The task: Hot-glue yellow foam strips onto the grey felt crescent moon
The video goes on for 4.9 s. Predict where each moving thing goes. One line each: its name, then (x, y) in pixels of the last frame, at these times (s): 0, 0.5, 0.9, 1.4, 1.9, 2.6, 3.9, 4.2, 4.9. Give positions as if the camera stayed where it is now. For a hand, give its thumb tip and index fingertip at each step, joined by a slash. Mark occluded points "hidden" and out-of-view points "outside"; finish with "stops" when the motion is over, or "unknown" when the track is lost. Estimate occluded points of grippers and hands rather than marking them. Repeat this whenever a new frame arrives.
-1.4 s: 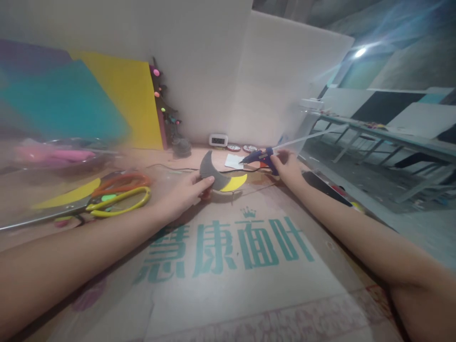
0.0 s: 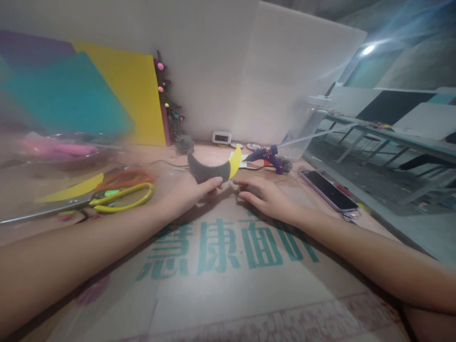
grey and yellow crescent moon: (212, 173) (207, 169) (212, 175) (208, 169) (215, 177) (211, 174) (221, 180) (223, 182) (228, 189)
left hand: (221, 178)/(218, 188) (218, 172)/(223, 176) (225, 180)/(228, 184) (218, 173)/(226, 176) (227, 181)/(231, 184) (223, 177)/(225, 185) (226, 184)/(225, 179) (227, 189)/(225, 187) (229, 197)/(227, 196)
right hand: (241, 193)/(233, 184) (240, 209)/(238, 212) (237, 198)/(231, 180) (235, 207)/(231, 212) (235, 197)/(227, 187) (236, 216)/(233, 218) (256, 179)/(253, 180) stops

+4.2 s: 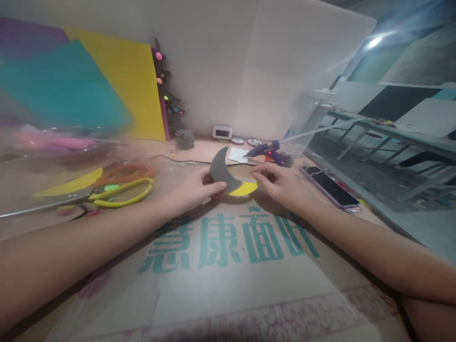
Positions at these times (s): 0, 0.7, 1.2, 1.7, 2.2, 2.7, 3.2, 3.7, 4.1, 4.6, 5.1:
grey and yellow crescent moon: (224, 178) (229, 185) (226, 178) (228, 178) (229, 179) (230, 179) (230, 178) (231, 179) (230, 179) (238, 179) (231, 167)
left hand: (228, 184)/(226, 182) (230, 192)/(228, 191) (229, 183)/(218, 157) (228, 180)/(224, 179) (229, 191)/(228, 181) (229, 191)/(227, 184) (226, 191)/(225, 186) (225, 193)/(229, 182) (227, 190)/(228, 184) (225, 190)/(232, 176) (222, 174)/(221, 175)
right hand: (256, 174)/(252, 176) (254, 174)/(251, 176) (265, 168)/(252, 163) (250, 190)/(248, 192) (251, 190)/(248, 194) (251, 191)/(247, 194) (251, 191)/(247, 195) (252, 191)/(247, 195) (252, 191)/(248, 196) (252, 183)/(254, 186) (248, 179)/(246, 173)

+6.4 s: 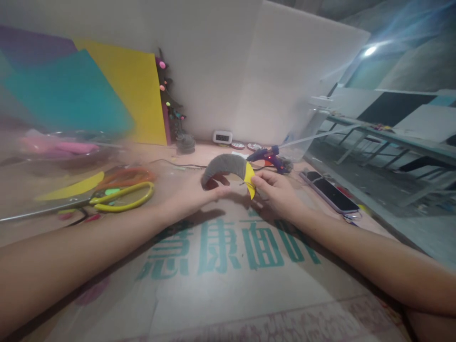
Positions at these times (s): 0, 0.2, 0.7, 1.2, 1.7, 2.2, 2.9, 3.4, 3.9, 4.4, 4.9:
grey and yellow crescent moon: (231, 164) (229, 170) (222, 171) (225, 176) (227, 176) (229, 181) (230, 184) (227, 178) (223, 171) stops
left hand: (231, 188)/(228, 178) (234, 194)/(231, 187) (222, 176)/(216, 185) (224, 180)/(222, 185) (225, 181)/(224, 186) (229, 182)/(214, 198) (229, 186)/(214, 200) (225, 180)/(211, 195) (221, 176)/(209, 189) (222, 178)/(211, 192) (224, 180)/(212, 193)
right hand: (250, 178)/(251, 187) (246, 182)/(248, 192) (238, 198)/(239, 202) (246, 185)/(247, 190) (247, 183)/(241, 188) (241, 195)/(241, 197) (241, 199)/(244, 198) (242, 197)/(242, 196) (244, 215)/(248, 213) (273, 162)/(278, 156) (272, 164)/(273, 157)

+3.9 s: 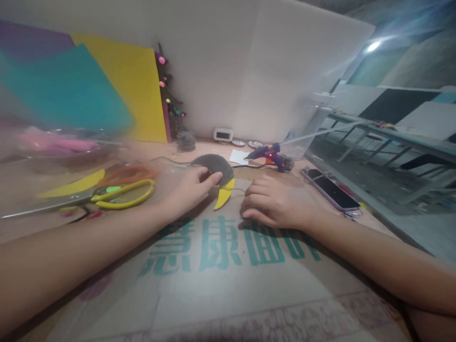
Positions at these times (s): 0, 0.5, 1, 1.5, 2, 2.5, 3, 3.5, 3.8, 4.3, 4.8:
grey and yellow crescent moon: (224, 168) (225, 169) (226, 170) (222, 166) (211, 158) stops
blue hot glue gun: (265, 151) (265, 151) (269, 151) (270, 162) (260, 169) (263, 178) (256, 175) (255, 183) stops
left hand: (222, 173)/(210, 187) (224, 176)/(212, 189) (225, 177)/(213, 190) (223, 173)/(216, 183) (211, 163)/(205, 175) (213, 163)/(210, 174) unknown
right hand: (245, 212)/(249, 210) (274, 160)/(279, 154) (273, 162)/(275, 154) (261, 168)/(260, 172) (251, 179)/(248, 183) (254, 182)/(252, 182) (248, 182)/(246, 186) (247, 190)/(247, 188) (248, 189)/(251, 189) stops

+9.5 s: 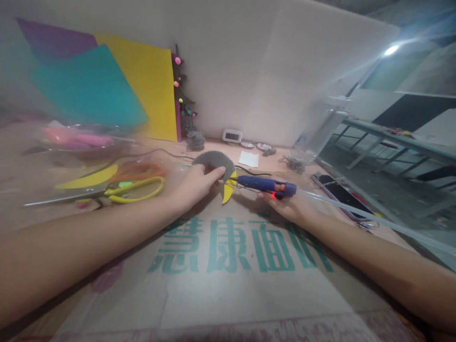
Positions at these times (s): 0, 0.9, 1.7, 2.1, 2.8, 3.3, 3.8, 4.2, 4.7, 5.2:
grey and yellow crescent moon: (225, 162) (225, 163) (226, 164) (226, 164) (228, 167) (229, 166) (230, 166) (229, 167) (229, 166) (232, 170)
blue hot glue gun: (266, 185) (269, 181) (270, 177) (286, 156) (270, 153) stops
left hand: (226, 168)/(221, 177) (226, 169)/(220, 179) (227, 170)/(221, 178) (226, 169)/(220, 179) (228, 172)/(223, 181) (229, 172)/(221, 183) (229, 173)/(223, 183) (229, 173)/(222, 182) (228, 171)/(223, 180) (232, 175)/(224, 185)
right hand: (257, 193)/(262, 195) (260, 188)/(261, 189) (261, 183)/(261, 182) (282, 162)/(275, 175) (268, 159)/(270, 162) (271, 166)/(276, 163) (276, 168)/(280, 168) (276, 165)/(275, 162) (249, 184)/(247, 176) (249, 183)/(249, 191)

